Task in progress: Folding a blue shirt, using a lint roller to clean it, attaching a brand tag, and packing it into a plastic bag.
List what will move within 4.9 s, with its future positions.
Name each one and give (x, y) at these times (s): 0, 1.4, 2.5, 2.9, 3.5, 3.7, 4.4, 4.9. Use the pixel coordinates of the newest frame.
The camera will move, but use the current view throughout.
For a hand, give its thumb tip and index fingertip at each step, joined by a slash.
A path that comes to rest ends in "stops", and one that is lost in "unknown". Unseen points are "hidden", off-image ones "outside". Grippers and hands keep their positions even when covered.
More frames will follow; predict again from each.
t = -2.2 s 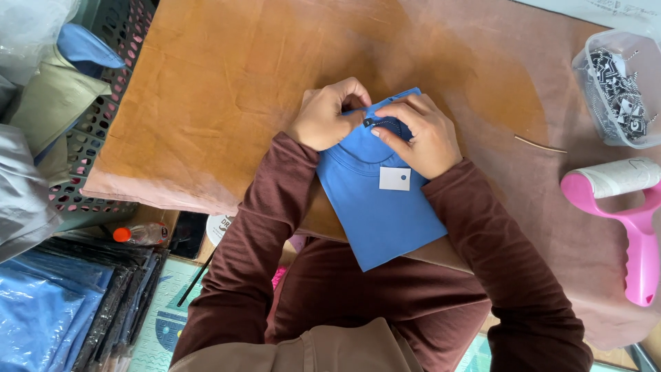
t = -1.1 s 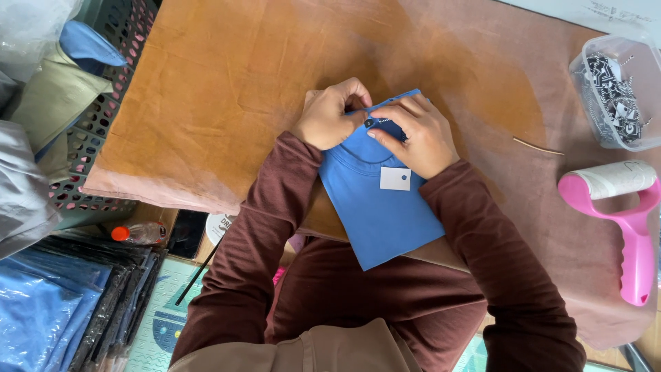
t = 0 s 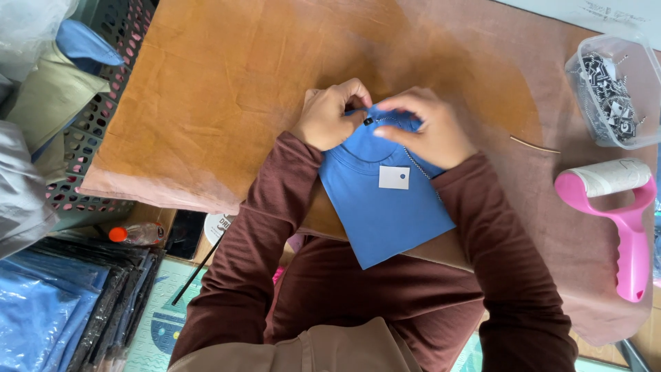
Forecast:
black-and-white tag string: (415, 162) (436, 148) (436, 148) (436, 148) (436, 148) (436, 148) (391, 138) (391, 142)
thin wooden threading stick: (534, 146) (534, 146) (534, 146) (534, 146) (534, 146) (463, 109) stops
left hand: (363, 118)/(367, 108) (359, 134)/(354, 119) (356, 128)/(355, 122) (357, 118)/(357, 117) (351, 126)/(357, 104) (359, 125)/(358, 100) (361, 125)/(363, 101) (363, 126)/(364, 102)

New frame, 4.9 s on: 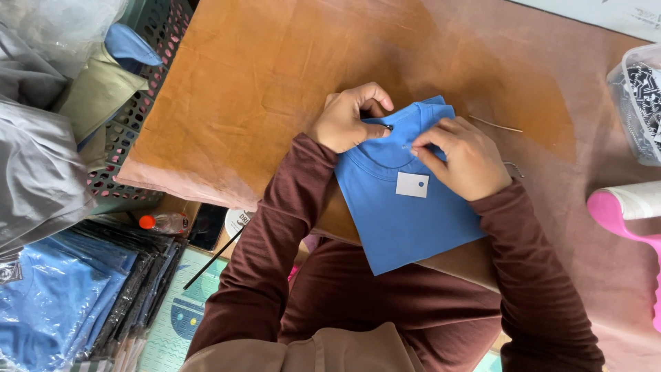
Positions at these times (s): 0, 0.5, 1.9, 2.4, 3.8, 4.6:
black-and-white tag string: (415, 151) (402, 131) (407, 135) stops
thin wooden threading stick: (496, 125) (496, 125) (483, 120) hidden (405, 131) (405, 131)
right hand: (417, 147)/(418, 146) (407, 127)/(407, 132) (476, 124)/(478, 118) (421, 124)/(418, 119) (419, 127)/(411, 132) (417, 127)/(409, 132)

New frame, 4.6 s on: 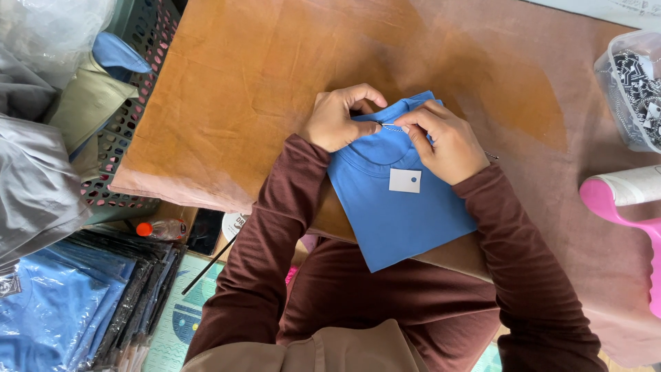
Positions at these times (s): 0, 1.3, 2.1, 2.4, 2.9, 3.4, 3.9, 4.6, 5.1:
square brand tag, black front and white back: (405, 181) (405, 181) (405, 181) (405, 181) (405, 181) (405, 181) (411, 165) (421, 141) (419, 135)
black-and-white tag string: (396, 129) (396, 129) (396, 129) (425, 122) (416, 128) (430, 127) (426, 129) (434, 127) (431, 123)
thin wooden threading stick: (395, 125) (385, 124) (466, 98) (488, 98) stops
left hand: (377, 129)/(384, 107) (378, 128)/(385, 105) (359, 116)/(376, 94) (366, 132)/(365, 123) (353, 115)/(355, 117) (416, 187)/(410, 156) (419, 170)/(404, 170) (423, 142)/(427, 141) (425, 133)/(432, 134)
right hand: (408, 122)/(399, 127) (397, 121)/(387, 126) (469, 105)/(469, 101) (458, 144)/(468, 132) (467, 147)/(463, 143) (450, 138)/(452, 112) (456, 131)/(452, 124) (441, 132)/(440, 126) (432, 122)/(435, 117)

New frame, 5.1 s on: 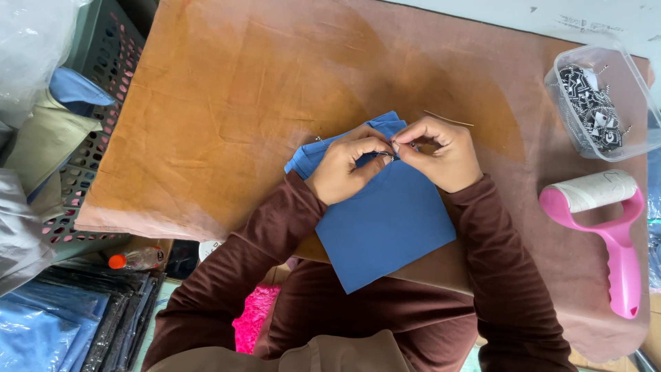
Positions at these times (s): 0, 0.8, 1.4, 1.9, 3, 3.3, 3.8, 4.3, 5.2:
black-and-white tag string: (395, 145) (404, 131) (402, 144) (403, 137) (396, 143) (395, 147) (390, 147) (392, 153) (378, 143)
left hand: (389, 155)/(395, 156) (394, 162)/(398, 164) (394, 162)/(399, 162) (394, 163)/(398, 163) (388, 150)/(388, 134) (385, 151)/(383, 131) (387, 156)/(385, 135) (391, 150)/(398, 147) (375, 137)/(375, 134)
right hand: (396, 144)/(397, 140) (423, 131)/(423, 112) (398, 147)/(395, 135) (396, 144)/(396, 137) (396, 147)/(393, 141) (395, 150)/(389, 144) (394, 152)/(389, 145) (394, 149)/(389, 149) (387, 151)/(389, 126)

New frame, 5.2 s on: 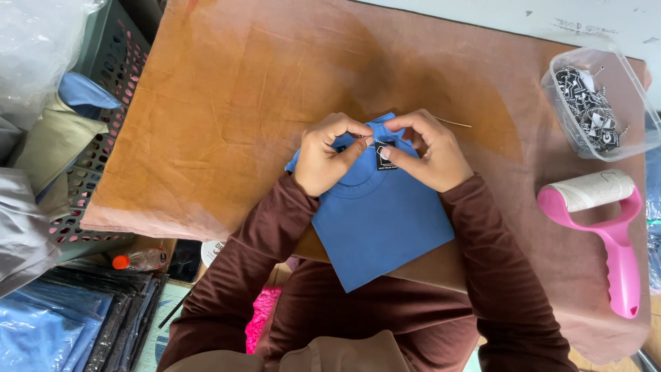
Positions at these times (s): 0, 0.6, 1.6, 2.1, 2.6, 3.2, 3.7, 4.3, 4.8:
square brand tag, black front and white back: (386, 158) (382, 159) (374, 160) (375, 166) stops
black-and-white tag string: (376, 144) (362, 146) (375, 143) (379, 145) (379, 147) (380, 143) (380, 148) (390, 153) (392, 150)
left hand: (373, 138)/(372, 134) (324, 149)/(328, 141) (367, 140)/(364, 139) (379, 153)/(378, 138) (379, 149)/(375, 144) (380, 151)/(372, 147) (378, 155)/(369, 155) (381, 157)/(369, 159) (376, 148)/(371, 151)
right hand: (385, 152)/(386, 127) (384, 147)/(382, 137) (383, 146)/(379, 137) (378, 149)/(378, 144) (378, 152)/(378, 151) stops

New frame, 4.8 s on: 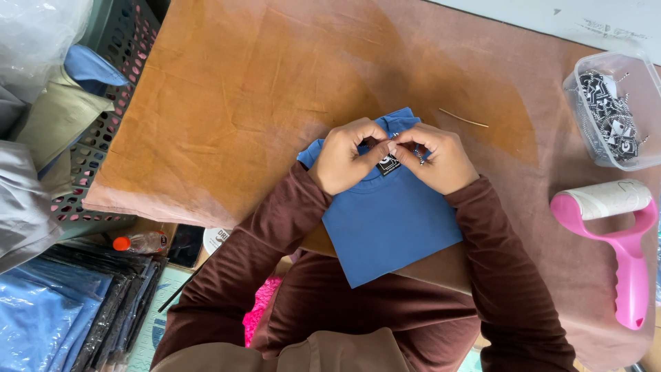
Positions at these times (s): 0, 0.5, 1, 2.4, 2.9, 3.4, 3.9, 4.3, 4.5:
black-and-white tag string: (409, 147) (404, 145) (404, 147) (402, 145) (392, 147) (392, 142) (388, 145) (393, 136) (392, 131)
left hand: (393, 144)/(388, 147) (409, 160)/(392, 146) (388, 160)/(392, 147) (394, 144)/(385, 145) (390, 142)/(386, 143) (388, 140)/(393, 140) (379, 140)/(389, 138) (388, 144)/(393, 136) (393, 142)/(392, 132)
right hand: (393, 149)/(394, 148) (390, 141)/(386, 130) (403, 165)/(407, 159) (388, 142)/(378, 117) (375, 159)/(383, 105) (394, 142)/(390, 129) (394, 161)/(393, 136) (400, 138)/(406, 125) (397, 135)/(400, 124)

